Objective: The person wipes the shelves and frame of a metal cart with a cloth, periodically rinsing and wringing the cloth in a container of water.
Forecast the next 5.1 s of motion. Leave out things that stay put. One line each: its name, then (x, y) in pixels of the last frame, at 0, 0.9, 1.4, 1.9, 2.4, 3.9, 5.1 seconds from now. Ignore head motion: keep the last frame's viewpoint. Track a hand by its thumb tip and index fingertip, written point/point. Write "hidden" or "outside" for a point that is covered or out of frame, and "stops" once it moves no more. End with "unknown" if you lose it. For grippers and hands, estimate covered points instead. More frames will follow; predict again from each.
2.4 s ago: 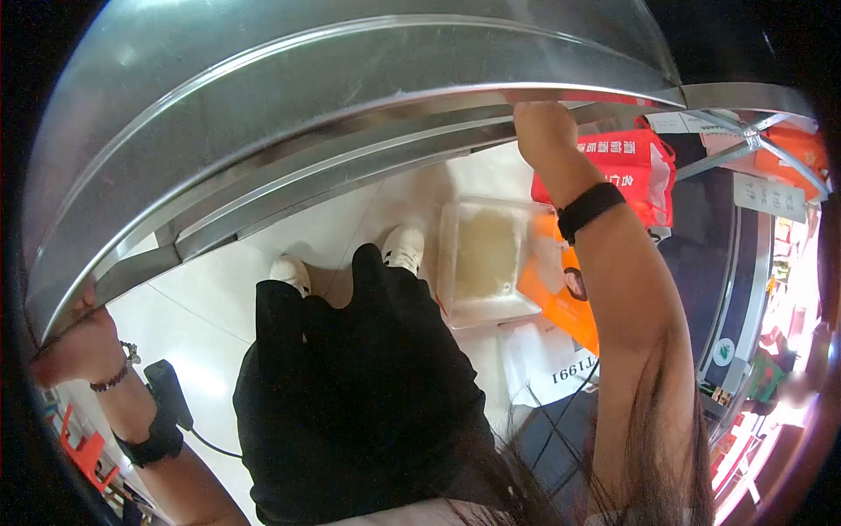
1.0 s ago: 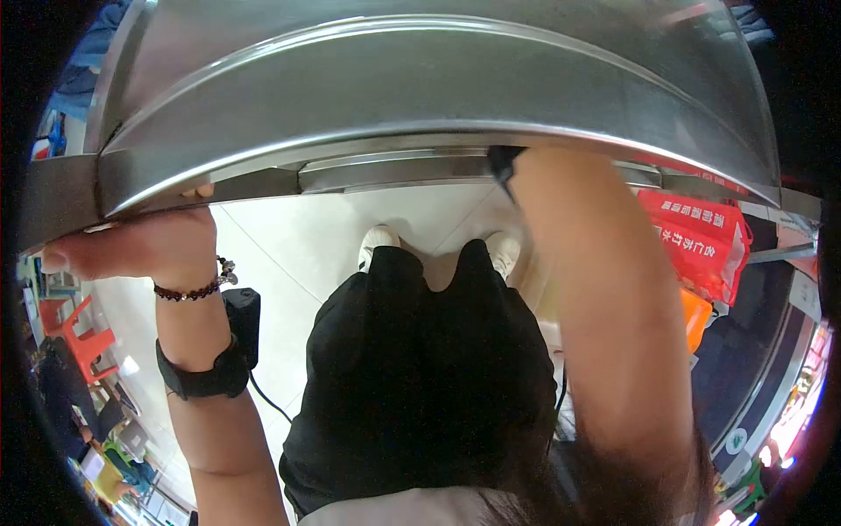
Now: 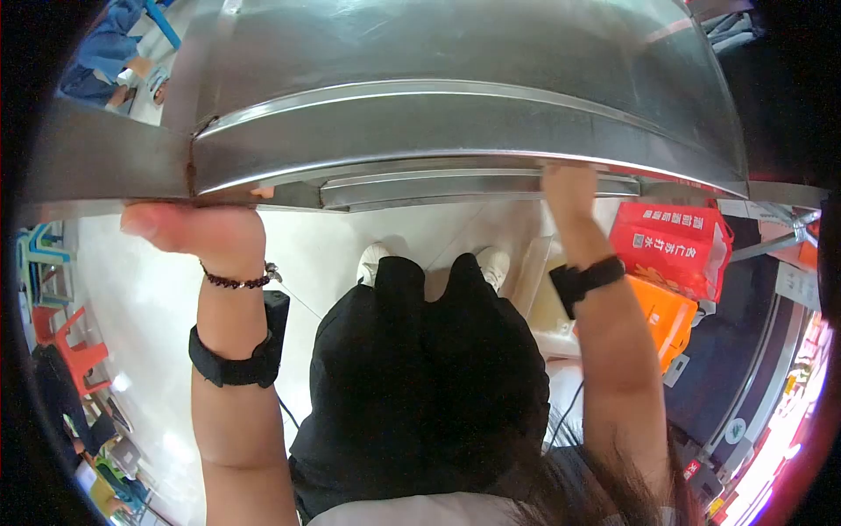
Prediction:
grey cleaning cloth: hidden (377, 211) (564, 198) (608, 195) (559, 195) (767, 235) (668, 204)
left hand: (124, 235)/(155, 117) (129, 227)/(205, 109) (118, 242)/(167, 126) (110, 233)/(216, 114) (126, 243)/(243, 133) (114, 218)/(198, 110) (114, 230)/(206, 135)
right hand: (553, 168)/(559, 170) (396, 235)/(389, 229) (559, 213)/(561, 208) (605, 207)/(619, 207) (551, 218)/(567, 208) (753, 250)/(780, 247) (664, 217)/(675, 211)

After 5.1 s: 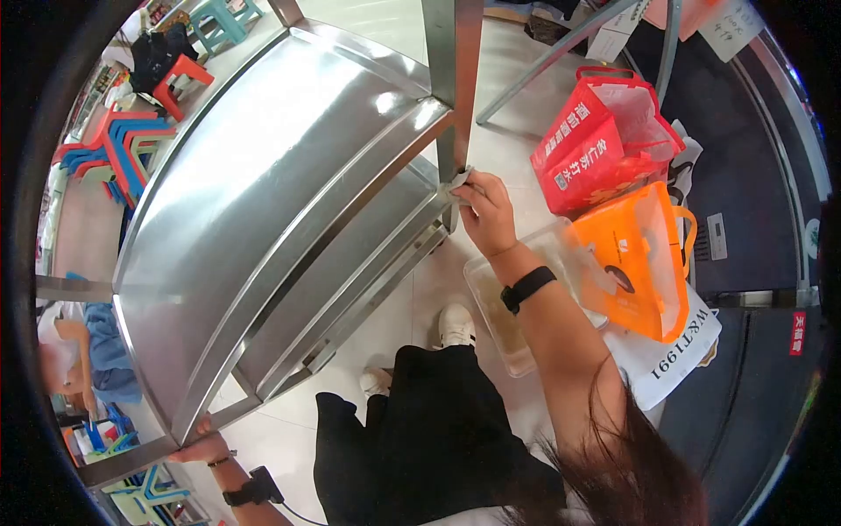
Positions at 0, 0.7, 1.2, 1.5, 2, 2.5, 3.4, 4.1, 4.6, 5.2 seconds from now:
grey cleaning cloth: (456, 188) (457, 212) (401, 333) (318, 491) (211, 480) (161, 465) (137, 443) (119, 446) (186, 426) (180, 450)
left hand: (172, 461)/(182, 415) (168, 463)/(172, 413) (167, 453)/(166, 410) (236, 487)/(224, 473) (221, 483)/(211, 478) (175, 477)/(160, 472) (138, 440)/(124, 438) (122, 444)/(106, 446) (188, 423)/(169, 424) (185, 445)/(162, 450)
right hand: (471, 198)/(466, 187) (462, 219)/(463, 207) (420, 337)/(400, 303) (354, 507)/(304, 473) (240, 425)/(187, 413) (239, 362)/(194, 346) (212, 356)/(179, 354) (210, 361)/(179, 360) (209, 360)/(180, 359) (216, 366)/(191, 369)

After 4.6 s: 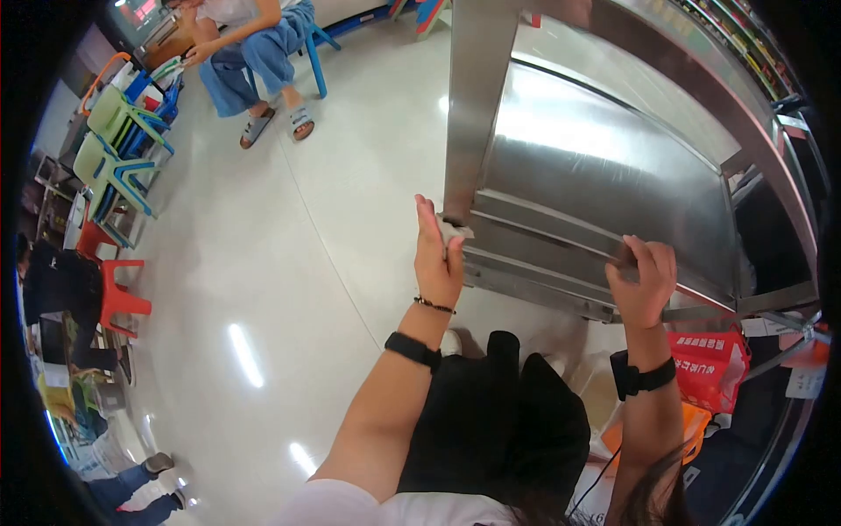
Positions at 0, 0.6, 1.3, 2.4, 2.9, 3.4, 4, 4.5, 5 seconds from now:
grey cleaning cloth: (455, 231) (472, 252) (448, 254) (507, 302) (445, 263) (562, 350) (587, 414) (574, 400) (602, 388)
left hand: (460, 231)/(429, 201) (476, 255)/(440, 219) (437, 282)/(438, 247) (496, 314)/(513, 294) (449, 270)/(452, 255) (557, 358)/(563, 343) (501, 273)/(510, 256) (502, 297)/(518, 271) (503, 311)/(515, 279)
right hand: (626, 263)/(634, 242) (634, 276)/(639, 260) (643, 281)/(643, 273) (699, 300)/(706, 295) (641, 228)/(641, 220) (563, 366)/(564, 344) (586, 418)/(592, 416) (566, 401)/(567, 401) (613, 393)/(606, 386)

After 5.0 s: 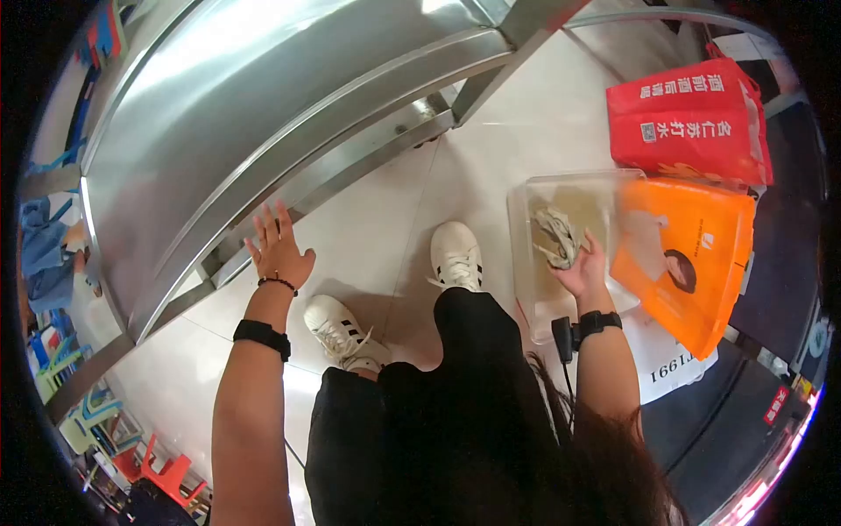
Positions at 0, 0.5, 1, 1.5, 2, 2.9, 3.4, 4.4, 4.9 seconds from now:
grey cleaning cloth: (557, 237) (555, 235) (561, 235) (564, 243) (585, 235) (582, 244) (337, 239) (325, 290) (258, 208)
left hand: (307, 253)/(279, 203) (316, 239)/(305, 196) (335, 241)/(335, 199) (337, 241)/(339, 202) (341, 242)/(343, 203) (324, 268)/(323, 232) (332, 244)/(321, 227) (296, 286)/(297, 285) (262, 220)/(269, 208)
right hand: (580, 236)/(563, 227) (565, 228)/(561, 225) (571, 211)/(566, 216) (580, 211)/(579, 227) (605, 218)/(589, 220) (590, 221)/(592, 219) (359, 232)/(348, 219) (390, 257)/(390, 242) (500, 219)/(497, 202)

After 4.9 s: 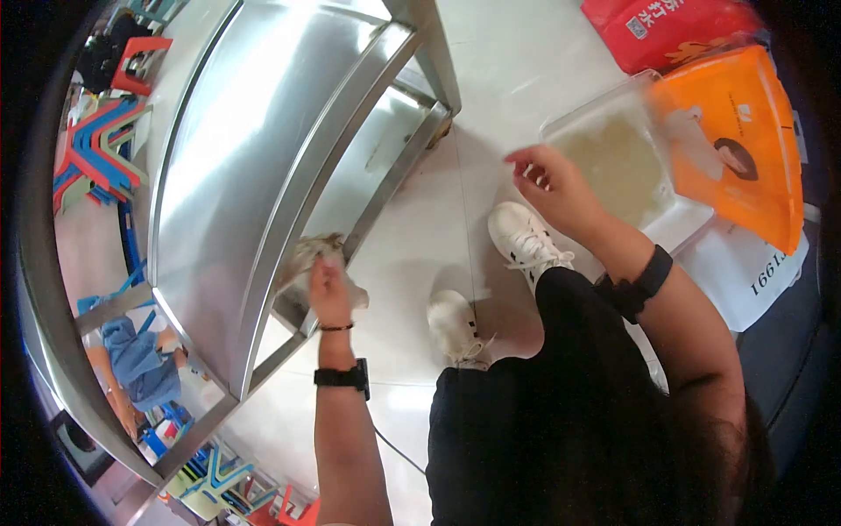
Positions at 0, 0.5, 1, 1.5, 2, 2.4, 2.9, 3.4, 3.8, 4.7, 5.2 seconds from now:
grey cleaning cloth: (319, 260) (354, 234) (370, 198) (330, 266) (350, 233) (318, 299) (351, 239) (339, 260) (372, 205) (351, 241) (313, 291)
left hand: (326, 269)/(329, 257) (364, 246)/(346, 223) (424, 202)/(389, 169) (346, 273)/(324, 254) (371, 228)/(357, 206) (323, 293)/(311, 282) (359, 241)/(342, 230) (358, 260)/(333, 249) (383, 242)/(352, 217) (365, 243)/(330, 238) (308, 306)/(287, 303)
right hand: (521, 185)/(511, 170) (395, 39)/(407, 6) (387, 38)/(408, 14) (349, 93)/(374, 48) (410, 144)/(421, 111) (420, 129)/(425, 121) (431, 175)/(431, 165) (421, 167)/(406, 149) stops

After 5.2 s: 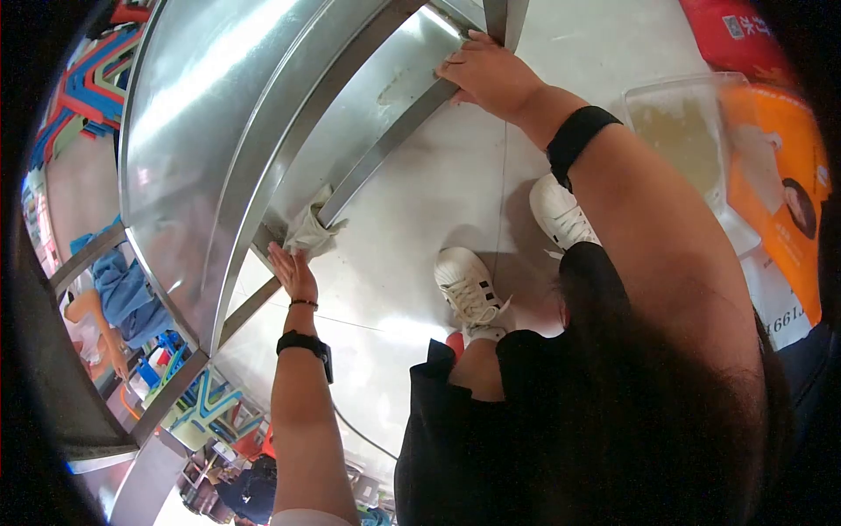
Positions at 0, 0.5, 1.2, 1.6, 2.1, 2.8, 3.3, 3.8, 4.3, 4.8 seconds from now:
grey cleaning cloth: (309, 229) (387, 134) (359, 163) (390, 140) (392, 135) (307, 231) (307, 230) (400, 114) (298, 251) (365, 164)
left hand: (300, 247)/(277, 240) (419, 147)/(360, 134) (419, 191)/(362, 162) (405, 185)/(362, 138) (424, 163)/(371, 122) (316, 272)/(283, 248) (352, 240)/(306, 223) (429, 179)/(383, 122) (320, 275)/(273, 266) (365, 181)/(335, 177)
right hand: (463, 98)/(444, 71) (455, 102)/(441, 78) (408, 79)/(417, 50) (402, 85)/(407, 57) (399, 82)/(407, 54) (409, 66)/(414, 40) (422, 55)/(426, 35) (421, 57)/(428, 29) (427, 50)/(427, 24) (428, 52)/(430, 27)

